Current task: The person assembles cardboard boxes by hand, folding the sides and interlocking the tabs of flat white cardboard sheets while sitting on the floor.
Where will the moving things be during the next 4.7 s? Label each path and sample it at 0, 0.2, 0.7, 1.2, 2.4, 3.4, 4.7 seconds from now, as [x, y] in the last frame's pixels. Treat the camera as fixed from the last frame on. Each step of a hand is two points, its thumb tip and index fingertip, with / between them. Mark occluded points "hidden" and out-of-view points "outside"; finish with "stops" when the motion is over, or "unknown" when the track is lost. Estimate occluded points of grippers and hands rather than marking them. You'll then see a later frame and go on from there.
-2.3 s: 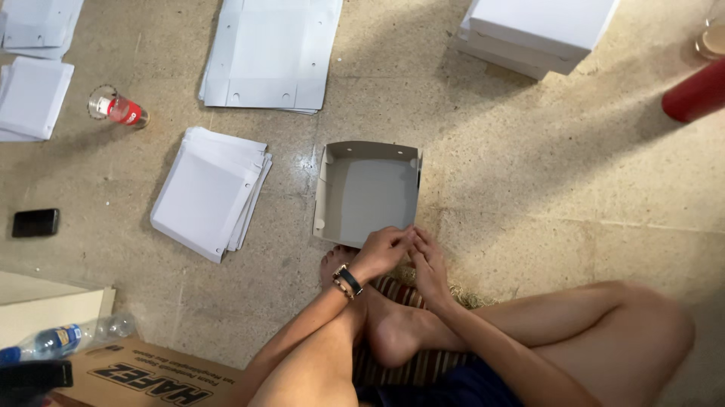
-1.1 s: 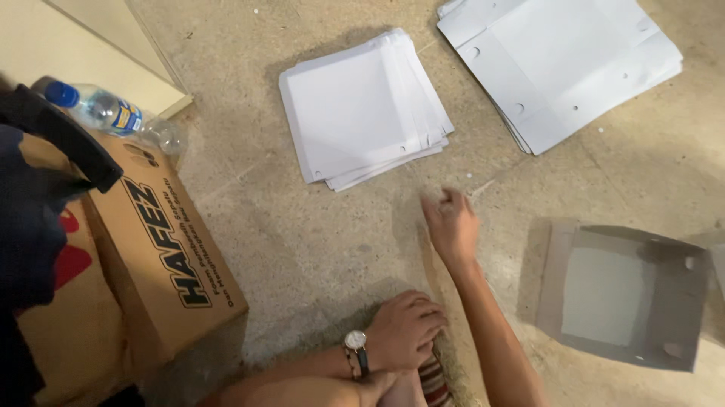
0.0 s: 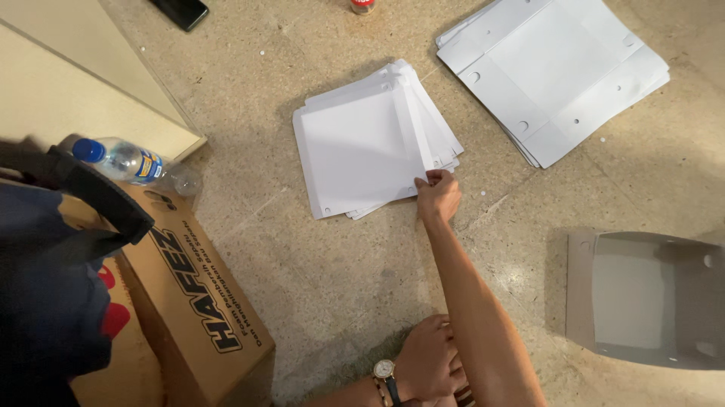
white cardboard box lid, grey inside: [365, 145] [367, 140] outside outside [618, 380] [607, 366] [606, 362]
left hand: [471, 353]/[456, 364] [461, 362]/[470, 353] [460, 360]/[491, 326] [553, 390]/[537, 342] outside outside outside
right hand: [418, 181]/[427, 177] [425, 171]/[431, 170] outside outside outside outside outside

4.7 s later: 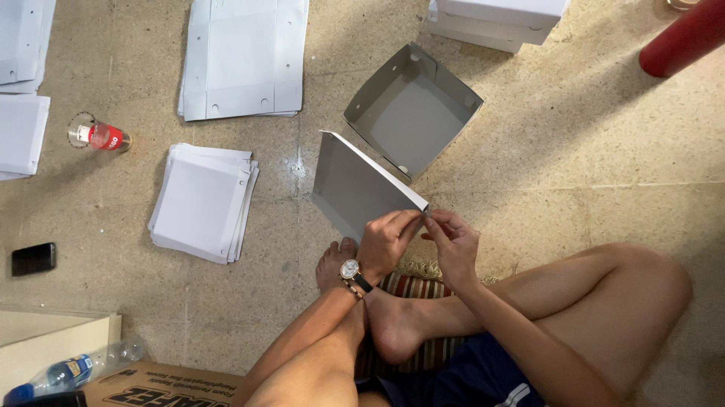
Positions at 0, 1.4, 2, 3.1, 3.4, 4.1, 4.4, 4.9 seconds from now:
white cardboard box lid, grey inside: [365, 187] [378, 184] [376, 175] [374, 175] [375, 174] [360, 179] [361, 181] [355, 182]
left hand: [420, 217]/[424, 217] [391, 271]/[392, 249] [395, 246]/[392, 246] [394, 252]/[374, 240] [402, 249]/[376, 238] [397, 239]/[399, 236] [399, 234]/[399, 231] [389, 227]/[395, 225]
right hand: [426, 220]/[425, 216] [408, 256]/[413, 249] [404, 237]/[406, 240] [404, 236]/[404, 237] [404, 237]/[405, 238] [403, 238]/[406, 235] [404, 243]/[404, 232] [401, 245]/[396, 224]

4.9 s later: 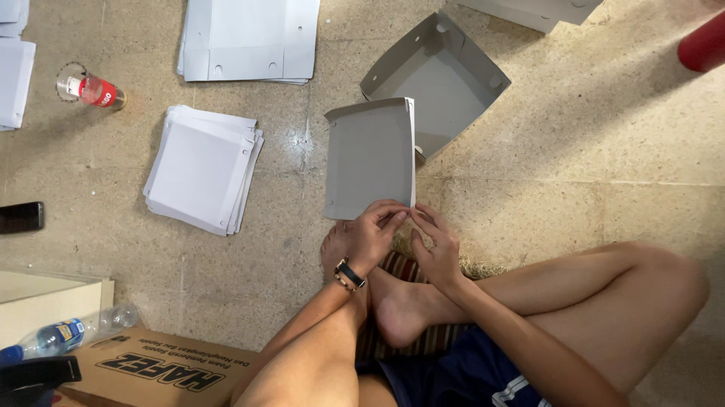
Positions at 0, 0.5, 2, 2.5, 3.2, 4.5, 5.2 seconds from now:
white cardboard box lid, grey inside: [370, 158] [385, 156] [415, 151] [409, 148] [411, 145] [387, 141] [378, 144]
left hand: [403, 209]/[409, 206] [415, 211]/[416, 189] [418, 227]/[419, 210] [424, 216]/[419, 212] [428, 218]/[428, 217] [431, 191]/[429, 195] [419, 189]/[419, 188]
right hand: [414, 229]/[411, 206] [430, 204]/[440, 193] [446, 194]/[445, 191] [445, 218]/[446, 219] [451, 216]/[449, 219] [436, 205]/[439, 196] [435, 201]/[438, 191]

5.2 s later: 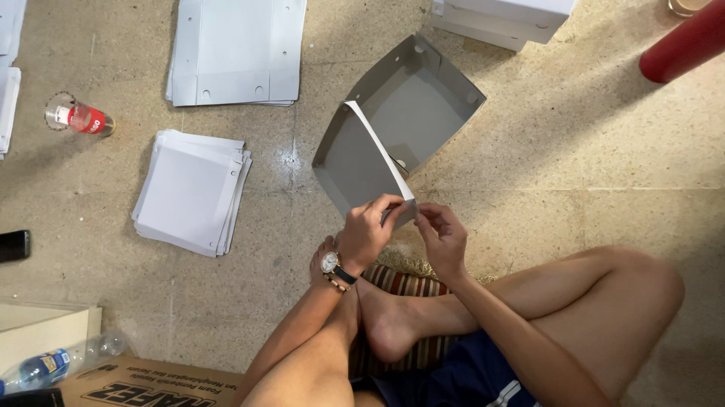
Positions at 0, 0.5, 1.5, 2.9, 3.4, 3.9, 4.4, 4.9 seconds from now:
white cardboard box lid, grey inside: [361, 163] [357, 175] [353, 180] [361, 176] [364, 168] stops
left hand: [402, 205]/[402, 204] [406, 216]/[411, 213] [404, 219]/[409, 216] [360, 228]/[357, 211] [369, 246]/[368, 246] [381, 236]/[381, 233] [376, 229]/[375, 231] [377, 228]/[384, 226]
right hand: [419, 215]/[421, 206] [416, 213]/[410, 211] [416, 218]/[411, 217] [419, 224]/[432, 200] [383, 238]/[386, 238] [389, 229]/[390, 235] stops

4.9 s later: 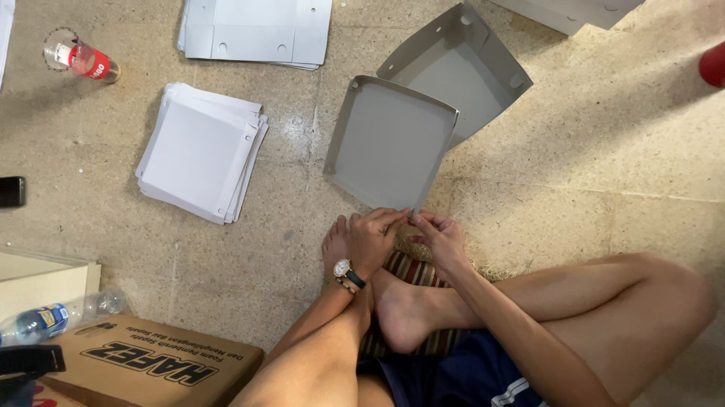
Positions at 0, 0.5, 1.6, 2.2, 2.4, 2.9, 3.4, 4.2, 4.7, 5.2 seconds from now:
deep cardboard box base, grey inside: [459, 70] [459, 70] [459, 70] [431, 177] [417, 184] [382, 203] [382, 203] hidden hidden [416, 179]
white cardboard box lid, grey inside: [391, 145] [390, 146] [362, 147] [329, 163] [386, 163] [402, 172] [397, 183] [410, 175] stops
left hand: [403, 213]/[410, 211] [405, 215]/[409, 213] [354, 206]/[348, 193] [271, 252]/[267, 212] [324, 246]/[324, 210] [346, 224]/[335, 192] [351, 240]/[345, 213] [363, 215]/[360, 203] [363, 217]/[359, 204] [361, 208]/[347, 192]
right hand: [413, 215]/[410, 217] [409, 218]/[405, 220] [440, 201]/[449, 165] [370, 244]/[366, 232] [462, 208]/[446, 196] [458, 197]/[481, 164] [452, 203]/[470, 170] [452, 218]/[473, 200] [455, 216]/[470, 198] [451, 209]/[472, 197]

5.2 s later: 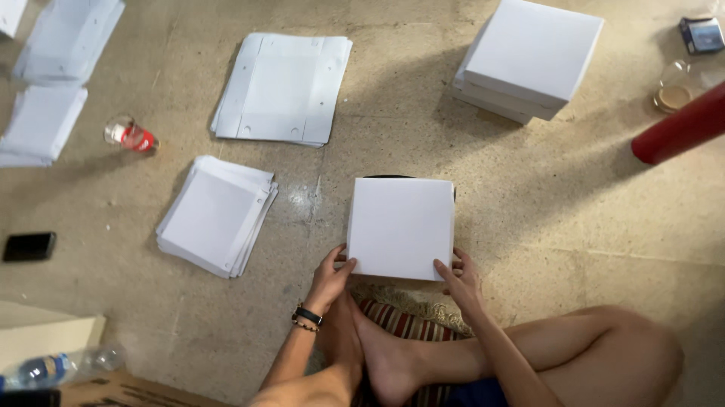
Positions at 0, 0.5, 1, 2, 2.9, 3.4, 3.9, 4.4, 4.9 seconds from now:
deep cardboard box base, grey inside: [401, 232] [419, 248] [421, 242] [429, 206] [430, 211] [427, 216] [414, 234] [394, 248] [387, 252]
white cardboard box lid, grey inside: [402, 228] [413, 248] [415, 249] [422, 227] [424, 229] [423, 235] [417, 247] [411, 254] [406, 255]
left hand: [355, 258]/[344, 245] [371, 248]/[353, 238] [383, 217]/[371, 200] [393, 203]/[380, 188] [396, 198]/[385, 185] [394, 202]/[383, 189] [395, 209]/[383, 195] [385, 213]/[369, 207] [377, 217]/[365, 214]
right hand: [434, 260]/[454, 251] [453, 245]/[461, 245] [451, 216]/[463, 200] [455, 213]/[459, 199] [459, 208]/[460, 201] [458, 210]/[460, 204] [441, 212]/[446, 201] [435, 214]/[440, 201] [433, 213]/[438, 201]

